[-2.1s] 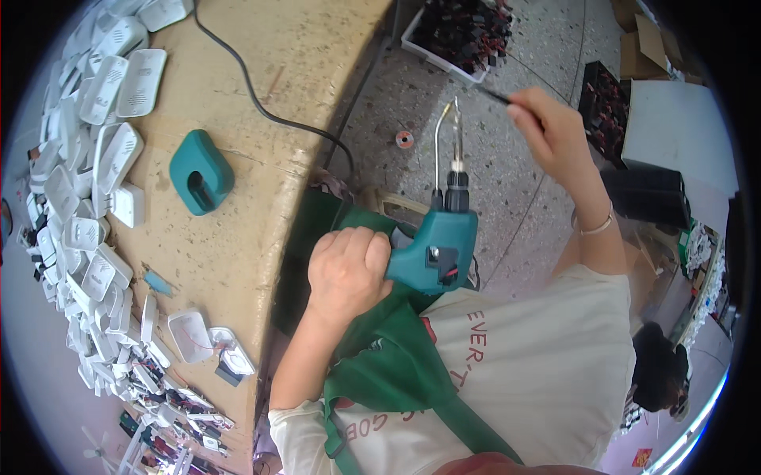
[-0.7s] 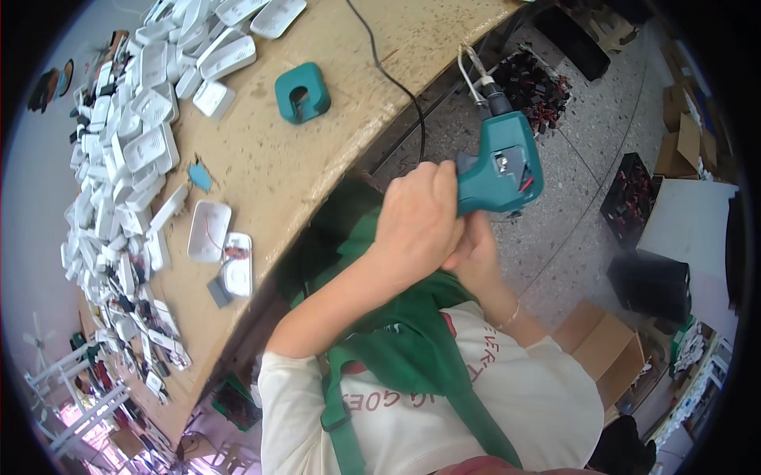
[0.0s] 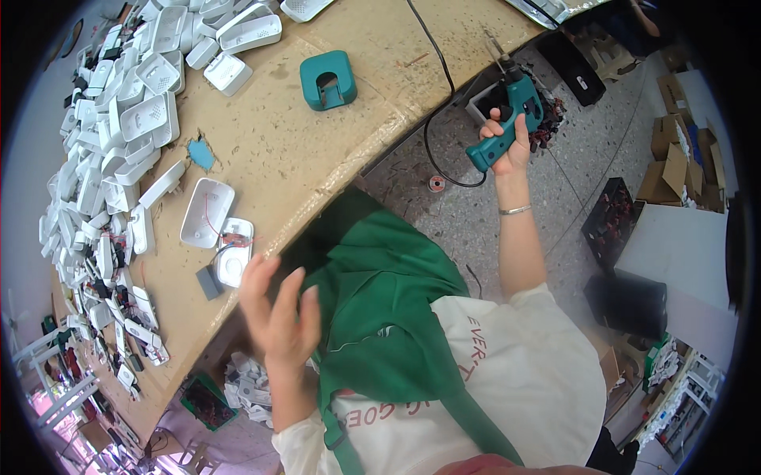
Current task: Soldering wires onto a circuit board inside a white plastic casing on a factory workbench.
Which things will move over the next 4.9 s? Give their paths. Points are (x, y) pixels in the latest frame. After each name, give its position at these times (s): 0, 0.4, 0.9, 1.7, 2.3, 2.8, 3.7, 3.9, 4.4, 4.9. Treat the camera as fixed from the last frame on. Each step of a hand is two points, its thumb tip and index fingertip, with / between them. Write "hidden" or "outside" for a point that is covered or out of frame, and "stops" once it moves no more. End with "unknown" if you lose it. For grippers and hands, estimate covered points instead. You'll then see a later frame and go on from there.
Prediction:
teal soldering gun: (518, 107) (528, 108) (412, 79) (288, 104) (372, 137) (363, 135) (346, 140) (344, 142) (345, 145) (354, 139)
white plastic casing shell: (206, 214) (206, 214) (206, 214) (206, 195) (199, 198) (196, 201) (195, 203) (196, 204) (197, 200) (202, 198)
left hand: (305, 291)/(295, 272) (225, 311)/(207, 300) (214, 227)/(203, 217) (219, 205)/(217, 205) (211, 194)/(205, 190) (198, 193)/(198, 183) stops
right hand: (521, 115)/(496, 109) (537, 121)/(513, 101) (449, 119)/(378, 87) (299, 123)/(263, 119) (392, 198)/(376, 163) (380, 200)/(362, 155) (374, 194)/(346, 152) (370, 194)/(343, 147) (373, 194)/(342, 141) (377, 197)/(348, 142)

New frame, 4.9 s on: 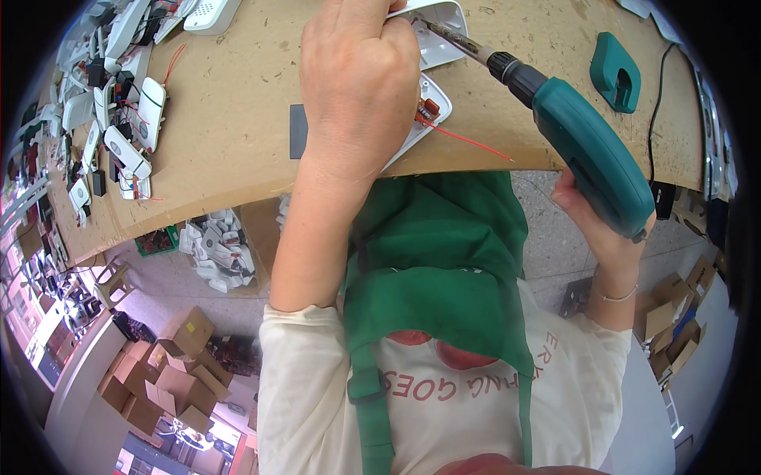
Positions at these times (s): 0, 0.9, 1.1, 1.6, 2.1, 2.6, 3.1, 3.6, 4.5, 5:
teal soldering gun: (583, 142) (581, 133) (584, 133) (589, 137) (589, 137) (584, 135) (583, 138) (587, 145) (597, 130) (570, 135)
left hand: (395, 22)/(400, 6) (399, 22)/(407, 6) (399, 21)/(408, 5) (400, 20)/(408, 5) (399, 20)/(404, 9) (401, 19)/(407, 8) (401, 22)/(407, 9) (399, 23)/(405, 9) (399, 30)/(401, 25) (413, 24)/(413, 16)
right hand: (552, 197)/(576, 138) (555, 192)/(575, 145) (555, 192)/(576, 147) (559, 194)/(578, 147) (554, 194)/(577, 144) (556, 194)/(575, 145) (555, 194)/(578, 144) (556, 197)/(578, 148) (609, 185)/(544, 101) (587, 188)/(510, 104)

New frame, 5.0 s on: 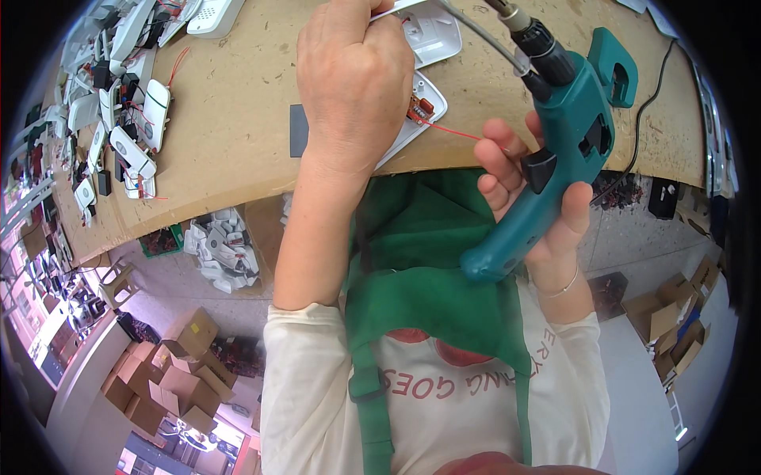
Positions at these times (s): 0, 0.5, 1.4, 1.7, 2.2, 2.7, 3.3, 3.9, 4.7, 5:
teal soldering gun: (571, 131) (631, 146) (600, 120) (596, 120) (590, 124) (588, 124) (596, 130) (614, 151) (586, 133) (578, 117)
white plastic casing shell: (416, 31) (422, 31) (422, 34) (420, 34) (420, 33) (421, 32) (421, 32) (421, 32) (418, 30) (396, 34)
left hand: (415, 24)/(415, 16) (423, 22)/(423, 15) (406, 25)/(408, 16) (402, 25)/(406, 14) (404, 24)/(407, 14) (400, 21)/(406, 8) (399, 17)/(402, 6) (396, 23)/(400, 13) (410, 26)/(419, 11) (419, 109)/(441, 85)
right hand: (588, 182)/(511, 102) (608, 211)/(611, 132) (567, 185)/(584, 152) (563, 182)/(582, 155) (558, 187)/(577, 149) (558, 186)/(572, 154) (559, 192)/(575, 160) (568, 201)/(585, 153) (596, 201)/(518, 105) (595, 180)/(512, 86)

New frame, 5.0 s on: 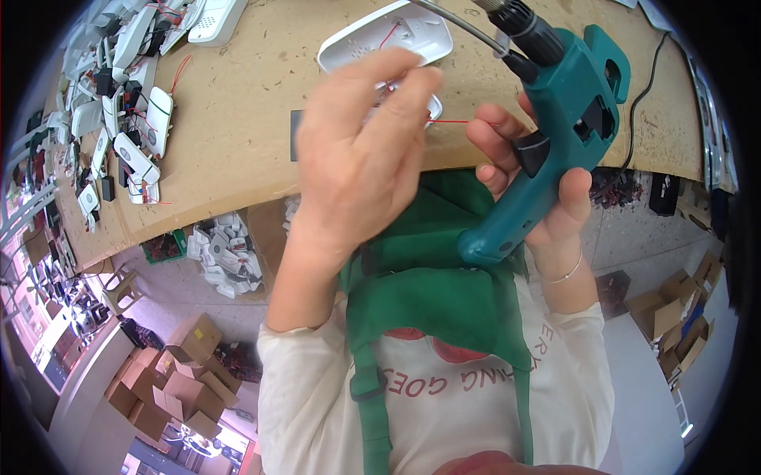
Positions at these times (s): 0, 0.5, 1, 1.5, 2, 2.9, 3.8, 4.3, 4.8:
teal soldering gun: (568, 113) (612, 117) (602, 164) (594, 151) (589, 144) (579, 140) stops
white plastic casing shell: (385, 39) (385, 39) (406, 41) (416, 42) (414, 43) (411, 44) (417, 41) (407, 42) (413, 41)
left hand: (410, 111)/(431, 87) (416, 92)/(419, 81) (407, 44)/(403, 41) (421, 45)/(417, 44) (415, 44)/(411, 42) (414, 41)/(411, 44) (402, 51)/(400, 47) (413, 45)/(410, 42) (413, 41)/(414, 40)
right hand: (587, 175)/(503, 85) (615, 172)/(555, 77) (562, 222)/(574, 168) (554, 211)/(570, 179) (554, 205)/(571, 178) (553, 204)/(574, 147) (556, 205)/(575, 154) (552, 202)/(572, 144) (555, 202)/(574, 144)

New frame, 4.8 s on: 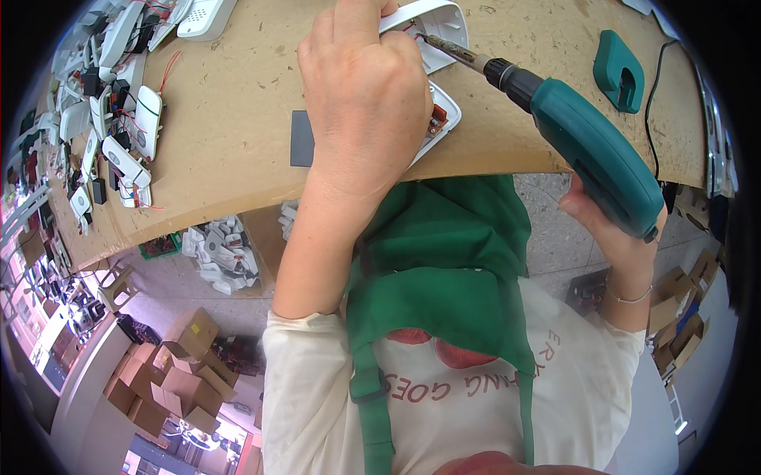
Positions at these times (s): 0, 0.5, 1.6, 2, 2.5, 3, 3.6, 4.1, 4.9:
teal soldering gun: (586, 142) (592, 146) (632, 171) (629, 167) (628, 168) (634, 167) (605, 126) (625, 130) (596, 116)
white plastic casing shell: (421, 37) (421, 37) (413, 35) (412, 33) (406, 31) (385, 29) (276, 229) hidden hidden
white casing half with circuit board and wires: (433, 121) (433, 121) (433, 121) (433, 121) (406, 122) (388, 128) (287, 253) hidden hidden
white plastic casing shell: hidden hidden hidden hidden hidden hidden outside outside (387, 45)
left hand: (420, 36)/(421, 35) (421, 38)/(418, 35) (411, 43)/(406, 45) (395, 45)/(394, 42) (396, 41)/(392, 39) (368, 50)/(362, 42) (269, 244)/(264, 232) outside outside/(178, 20)
right hand: (558, 204)/(579, 147) (558, 208)/(581, 158) (587, 234)/(602, 157) (603, 237)/(604, 146) (604, 237)/(602, 148) (609, 234)/(605, 147) (590, 184)/(574, 107) (611, 188)/(586, 114) (585, 176)/(562, 101)

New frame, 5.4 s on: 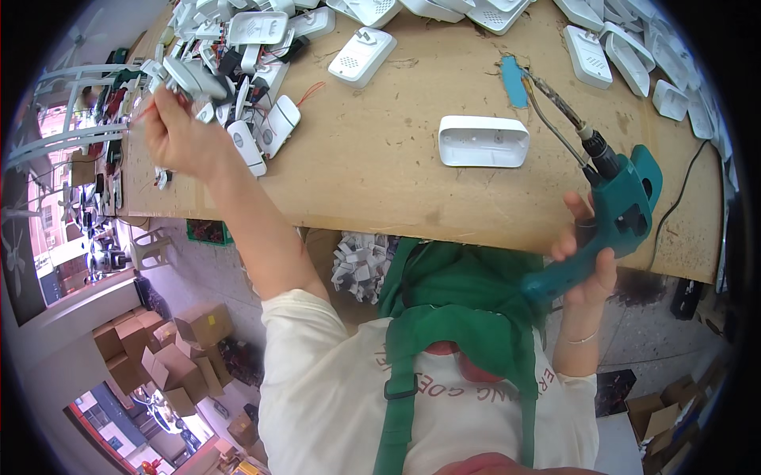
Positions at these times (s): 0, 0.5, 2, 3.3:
teal soldering gun: (615, 211) (592, 156) (633, 177) (602, 214)
white plastic casing shell: (483, 141) (490, 127) (467, 113) (478, 122)
white casing half with circuit board and wires: (194, 78) (398, 165) (458, 192) (458, 192)
left hand: (163, 93)/(170, 92) (429, 180)/(430, 167) (469, 140)/(478, 130) (463, 116)/(465, 116)
right hand: (609, 254)/(586, 185) (596, 188)/(557, 127) (637, 222)/(607, 147) (564, 260)/(581, 236)

